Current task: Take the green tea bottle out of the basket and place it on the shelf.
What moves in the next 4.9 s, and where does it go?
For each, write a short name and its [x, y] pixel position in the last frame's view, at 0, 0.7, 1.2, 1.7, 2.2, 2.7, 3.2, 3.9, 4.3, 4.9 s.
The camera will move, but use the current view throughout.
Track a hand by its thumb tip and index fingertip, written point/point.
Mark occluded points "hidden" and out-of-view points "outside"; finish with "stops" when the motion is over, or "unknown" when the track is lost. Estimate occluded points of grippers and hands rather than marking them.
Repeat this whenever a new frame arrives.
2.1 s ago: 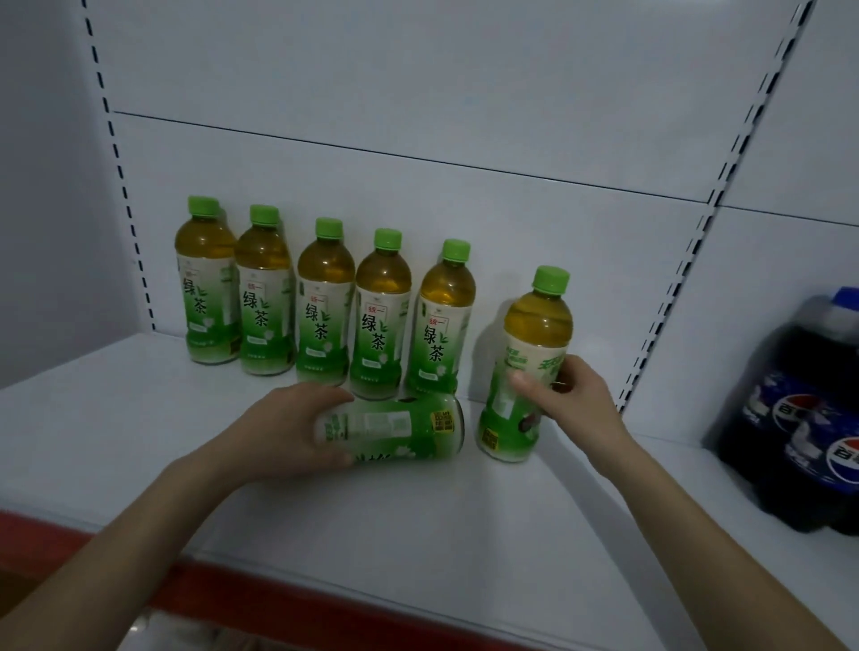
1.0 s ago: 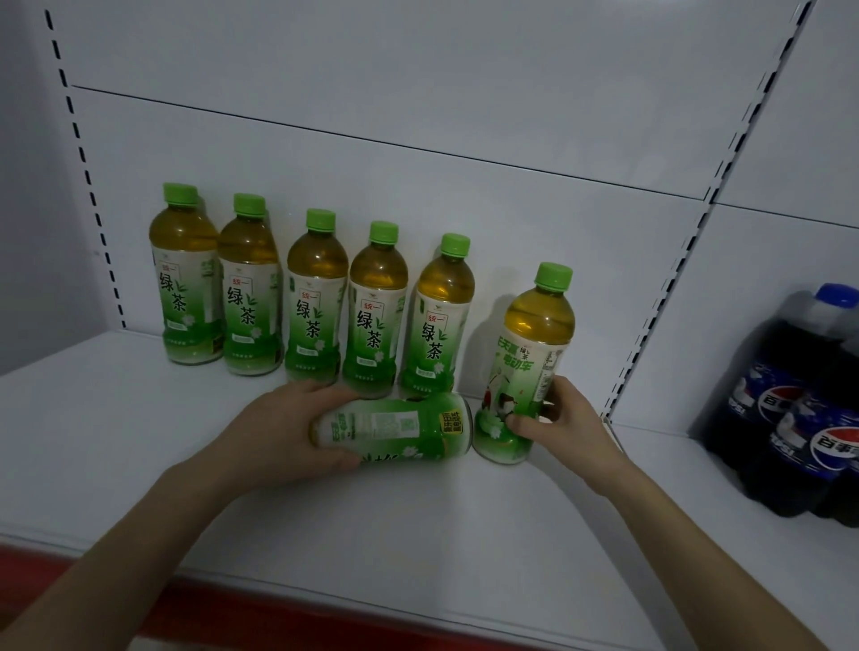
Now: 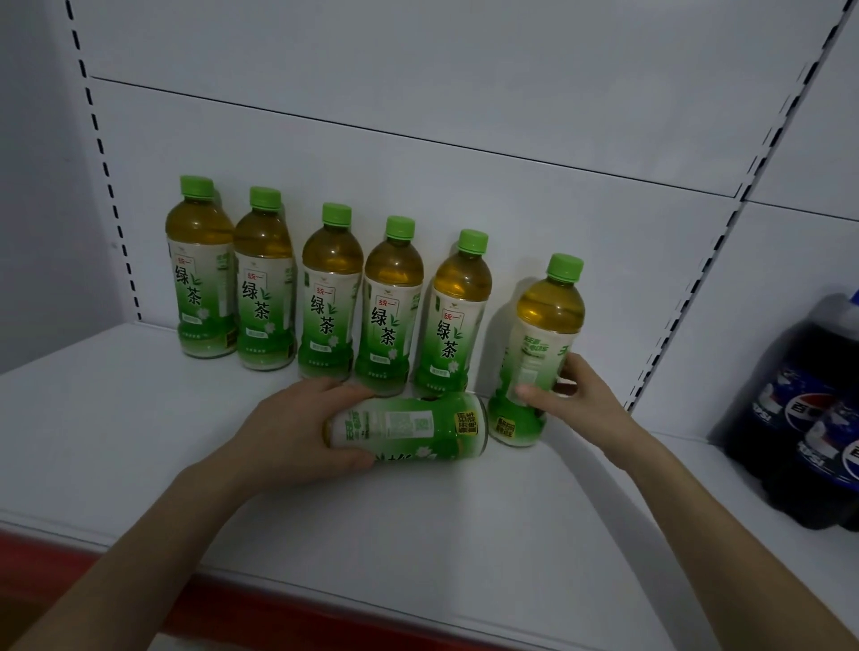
green tea bottle: [538, 353] [526, 342] [516, 334] [516, 334] [516, 334] [516, 334] [516, 334] [516, 334] [516, 334] hidden
green tea bottle: [396, 428] [397, 427] [400, 428] [411, 437] [398, 380] [251, 372] [130, 317] [130, 281] [123, 279] [69, 292]
left hand: [373, 462]/[385, 378] [372, 461]/[384, 380] [372, 461]/[384, 378] [375, 473]/[378, 407] [317, 368]/[302, 304] [237, 336]/[212, 270] [114, 344]/[90, 260] [100, 432]/[110, 392] [91, 418]/[90, 394] outside
right hand: [516, 386]/[535, 355] [505, 369]/[534, 341] [502, 363]/[511, 338] [517, 351]/[520, 345] [426, 412]/[425, 385] [317, 409]/[294, 386] [134, 369]/[168, 324] [129, 323]/[173, 293] [128, 338]/[170, 320] outside

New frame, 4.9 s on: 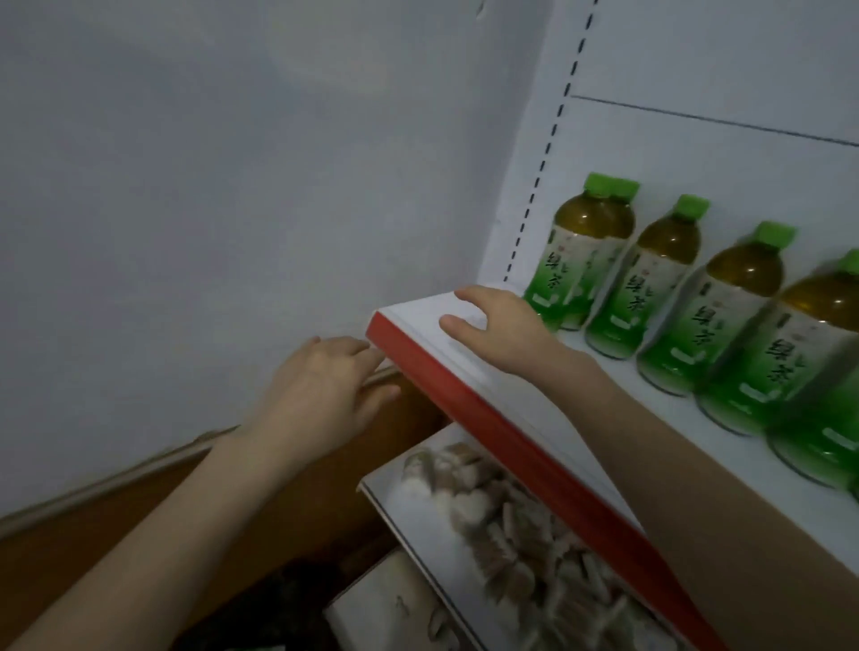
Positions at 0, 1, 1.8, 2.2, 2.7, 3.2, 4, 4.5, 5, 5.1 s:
green tea bottle: hidden outside outside outside outside [208, 599] [409, 396] [630, 311] stops
green tea bottle: hidden outside outside outside outside outside [186, 430] [449, 288] [513, 253] [516, 256]
left hand: [398, 394]/[370, 384] outside outside outside outside outside [246, 424]/[222, 401] [489, 287]/[453, 275] [533, 257]/[506, 243] [536, 261]/[511, 246]
right hand: [440, 312]/[453, 284] [142, 620]/[166, 577] outside outside outside [213, 626]/[216, 596] [419, 424]/[436, 388] [615, 329]/[634, 302] [612, 326]/[646, 305] [598, 324]/[649, 304]

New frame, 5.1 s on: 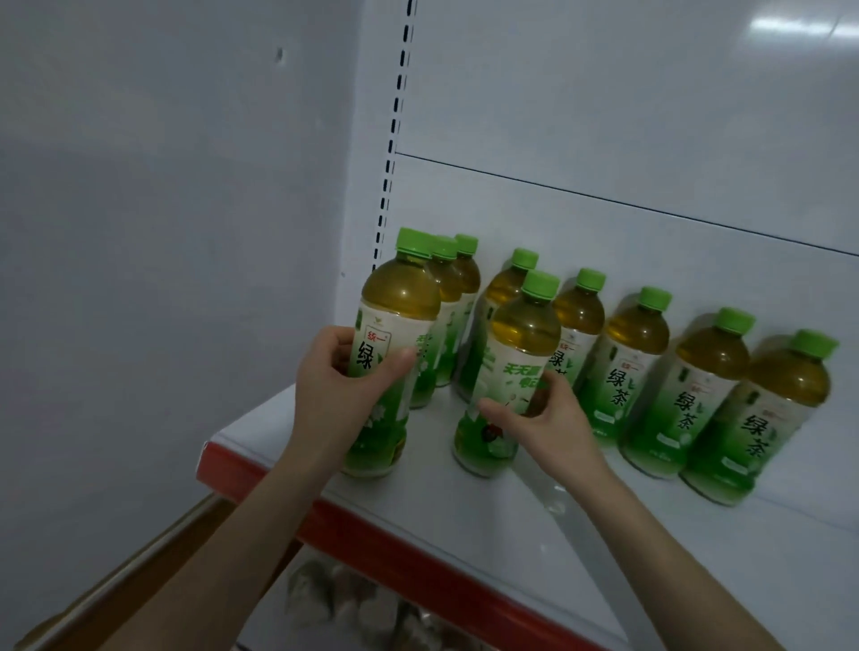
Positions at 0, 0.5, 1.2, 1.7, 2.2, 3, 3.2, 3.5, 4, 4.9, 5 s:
green tea bottle: [509, 376] [506, 374] [490, 354] [482, 342] [491, 340] stops
green tea bottle: [389, 354] [378, 350] [365, 343] [381, 349] [512, 365] [560, 375] [555, 368] [556, 368] stops
left hand: [411, 351]/[378, 338] [398, 354]/[368, 337] [387, 346]/[358, 332] [406, 355]/[382, 335] [544, 369]/[493, 336] [470, 476]/[457, 443] [473, 478]/[458, 442] [482, 477]/[454, 445] [309, 522]/[275, 505] outside outside
right hand: [482, 398]/[521, 364] [479, 398]/[513, 361] [466, 392]/[504, 359] [474, 383]/[501, 351] [476, 442]/[510, 389] [531, 426]/[541, 394] [526, 418]/[536, 385] [528, 434]/[533, 410] [324, 409]/[329, 358] outside outside

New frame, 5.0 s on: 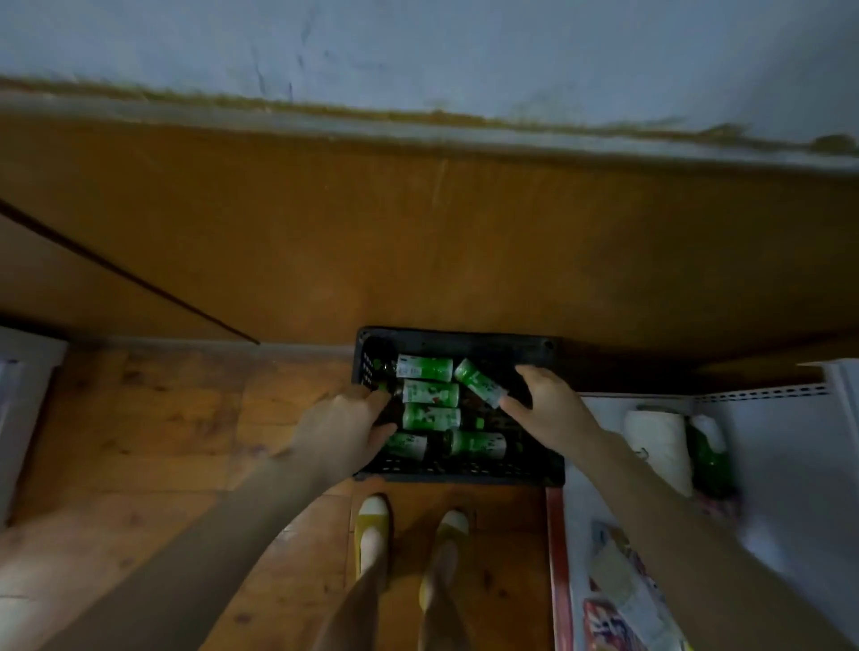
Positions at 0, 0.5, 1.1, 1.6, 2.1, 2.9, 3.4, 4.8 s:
green tea bottle: [483, 385] [483, 385] [477, 387] [488, 394] [592, 409] hidden hidden hidden
green tea bottle: [417, 368] [417, 368] [419, 371] [427, 372] [479, 369] hidden hidden hidden
left hand: [398, 416]/[394, 384] [424, 391]/[419, 370] [427, 375]/[420, 352] [433, 376]/[422, 360] [482, 379]/[449, 352] unknown
right hand: [499, 393]/[515, 359] [473, 408]/[487, 391] [477, 402]/[491, 387] [483, 406]/[496, 398] [568, 420]/[584, 398] unknown

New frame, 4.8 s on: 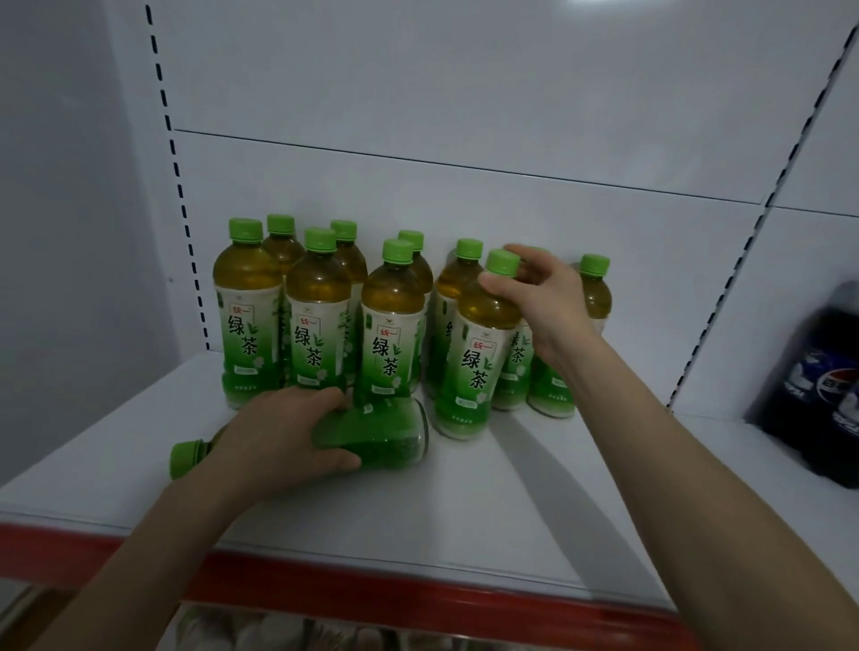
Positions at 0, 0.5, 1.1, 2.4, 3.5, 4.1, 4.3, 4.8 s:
green tea bottle: [479, 346] [480, 346] [453, 344] stops
green tea bottle: [315, 440] [313, 439] [314, 440] [539, 382] [554, 366] [526, 351] stops
left hand: [371, 449]/[361, 392] [370, 446]/[360, 390] [354, 458]/[358, 384] [508, 356]/[497, 294] [489, 503]/[460, 447] [484, 505]/[458, 452] [484, 506]/[458, 451] [483, 484]/[451, 441]
right hand: [479, 279]/[504, 246] [467, 330]/[518, 273] [441, 349]/[472, 310] [567, 459]/[542, 413] [518, 417]/[549, 380] [498, 409]/[521, 363] [500, 410]/[517, 363] [515, 439]/[518, 412]

